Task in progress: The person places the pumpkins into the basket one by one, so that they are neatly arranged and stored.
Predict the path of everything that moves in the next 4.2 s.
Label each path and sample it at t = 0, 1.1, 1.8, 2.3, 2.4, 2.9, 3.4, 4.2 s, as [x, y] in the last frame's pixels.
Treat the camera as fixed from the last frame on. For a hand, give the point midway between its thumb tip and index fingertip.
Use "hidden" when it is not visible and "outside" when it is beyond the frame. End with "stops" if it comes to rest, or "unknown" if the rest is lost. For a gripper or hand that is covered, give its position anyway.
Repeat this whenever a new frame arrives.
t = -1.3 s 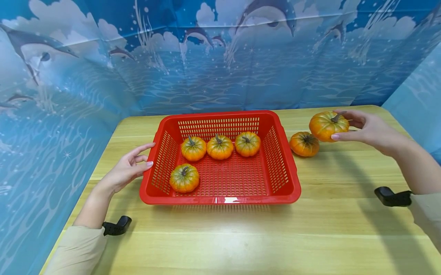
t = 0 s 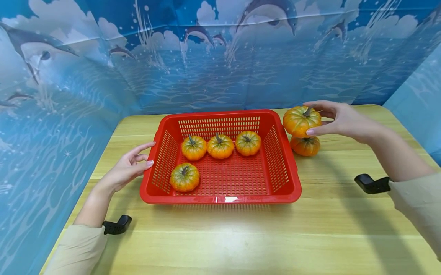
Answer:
large orange pumpkin: [302, 122] [264, 122] [241, 124] [229, 126] [226, 127] [212, 140] [206, 154] [212, 171]
right hand: [313, 119] [273, 118] [250, 119] [238, 121] [235, 122] [219, 135] [214, 151] [217, 167]

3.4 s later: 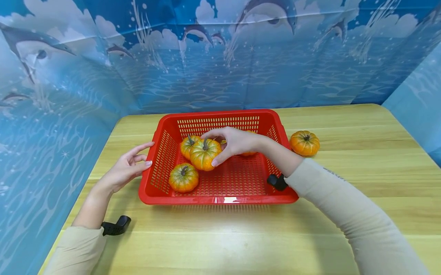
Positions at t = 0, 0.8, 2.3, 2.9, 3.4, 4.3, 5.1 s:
large orange pumpkin: [205, 154] [211, 171] [214, 175] stops
right hand: [213, 151] [217, 167] [218, 169] [217, 155] [230, 138] [278, 121] [308, 121]

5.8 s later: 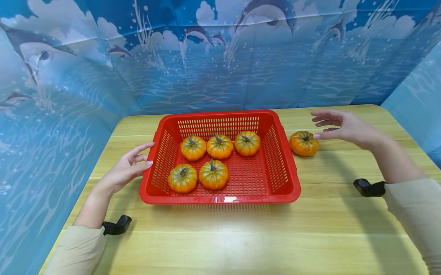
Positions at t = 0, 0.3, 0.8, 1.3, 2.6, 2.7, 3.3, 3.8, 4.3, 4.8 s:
orange pumpkin: [304, 144] [304, 144] [304, 144] [304, 143] [305, 142] [305, 141] [308, 132] [306, 127] [294, 132] [280, 137]
right hand: [320, 125] [321, 129] [318, 136] [314, 140] [314, 139] [314, 138] [319, 130] [316, 125] [304, 129] [289, 134]

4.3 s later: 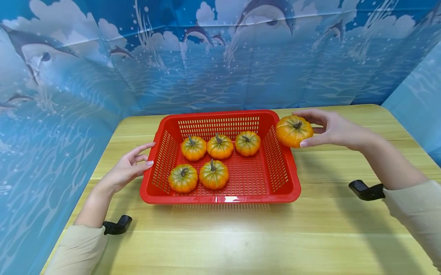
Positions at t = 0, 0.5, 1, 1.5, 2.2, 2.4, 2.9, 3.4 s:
orange pumpkin: [294, 131] [280, 137] [265, 141] [252, 150] [244, 164] [244, 167] [244, 173] [245, 174]
right hand: [304, 129] [290, 134] [274, 138] [259, 147] [250, 161] [249, 165] [249, 171] [249, 171]

